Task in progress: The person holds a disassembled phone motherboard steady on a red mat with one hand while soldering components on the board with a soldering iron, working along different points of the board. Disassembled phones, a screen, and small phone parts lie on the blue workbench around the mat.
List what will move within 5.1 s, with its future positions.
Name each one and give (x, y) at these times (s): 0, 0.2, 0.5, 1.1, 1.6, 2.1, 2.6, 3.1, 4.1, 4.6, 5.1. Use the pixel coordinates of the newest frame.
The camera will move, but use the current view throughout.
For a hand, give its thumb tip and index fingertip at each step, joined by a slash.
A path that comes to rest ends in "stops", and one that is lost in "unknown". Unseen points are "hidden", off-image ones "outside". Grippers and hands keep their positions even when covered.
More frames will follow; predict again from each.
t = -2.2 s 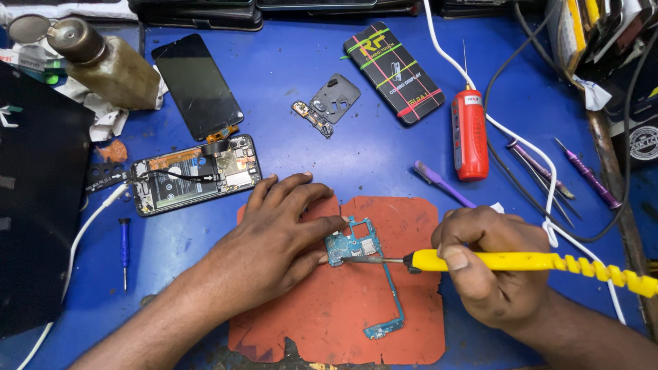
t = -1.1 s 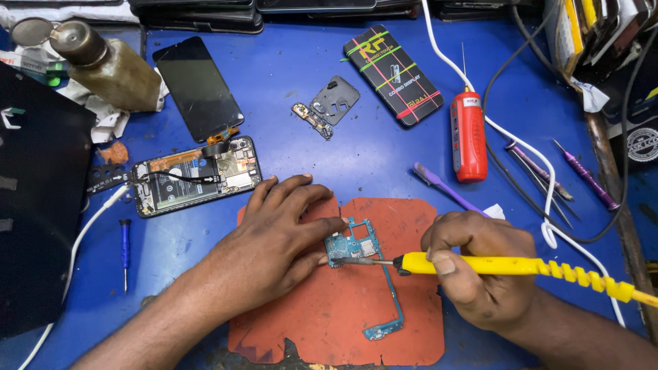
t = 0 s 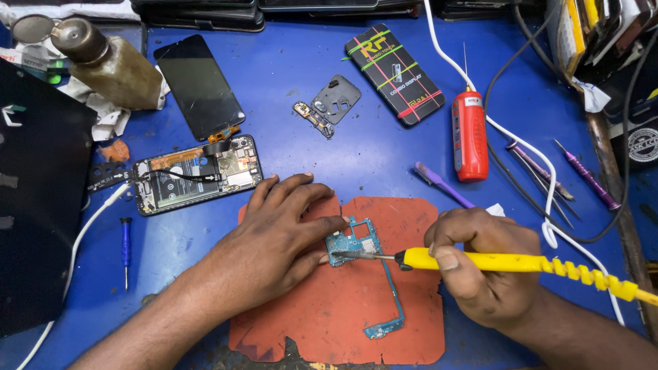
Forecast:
right hand: (443, 248)/(444, 247) (445, 245)/(446, 244) (447, 242)/(450, 242) (449, 240)/(452, 243) (454, 239)/(456, 242) (454, 242)/(456, 246) (453, 244)/(454, 249) (447, 246)/(449, 249) (442, 248)/(442, 248) (444, 242)/(444, 244) (445, 241)/(446, 242)

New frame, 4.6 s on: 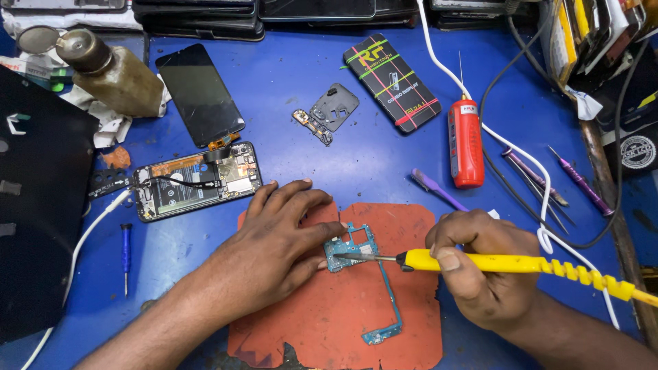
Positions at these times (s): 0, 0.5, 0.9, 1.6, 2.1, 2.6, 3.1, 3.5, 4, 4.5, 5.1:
right hand: (441, 248)/(441, 249) (441, 246)/(442, 248) (445, 245)/(447, 247) (442, 243)/(444, 245) (440, 246)/(442, 246) (449, 244)/(451, 246) (452, 244)/(453, 246) (451, 244)/(452, 248) (453, 243)/(454, 248) (452, 244)/(453, 250) (457, 243)/(457, 247)

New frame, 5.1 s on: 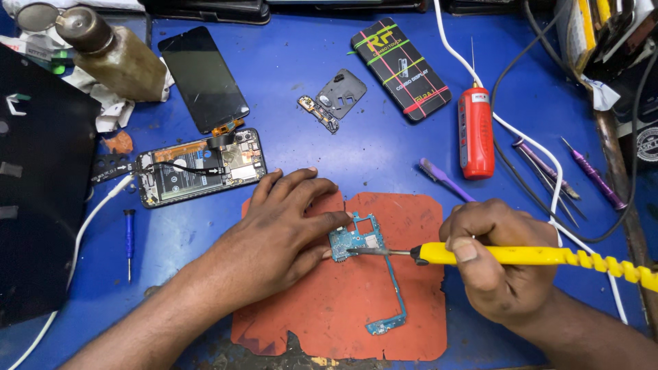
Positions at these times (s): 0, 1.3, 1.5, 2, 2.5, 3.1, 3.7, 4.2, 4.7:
right hand: (464, 235)/(463, 240) (451, 232)/(454, 234) stops

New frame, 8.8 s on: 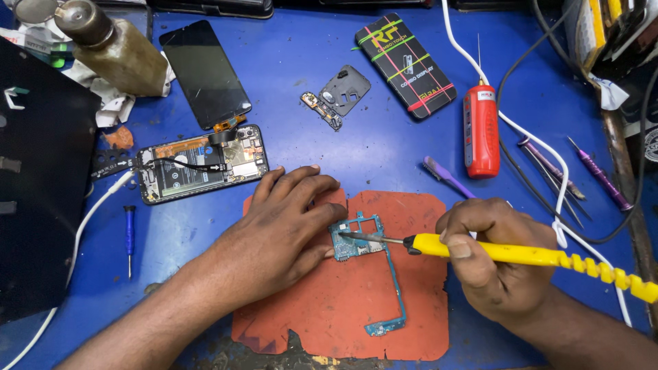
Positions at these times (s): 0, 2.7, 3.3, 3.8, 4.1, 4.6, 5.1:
blue L-shaped phone motherboard: (364, 243) (380, 227) (366, 241) stops
left hand: (325, 253)/(341, 213) (347, 231)/(365, 202) (327, 250)/(344, 216) stops

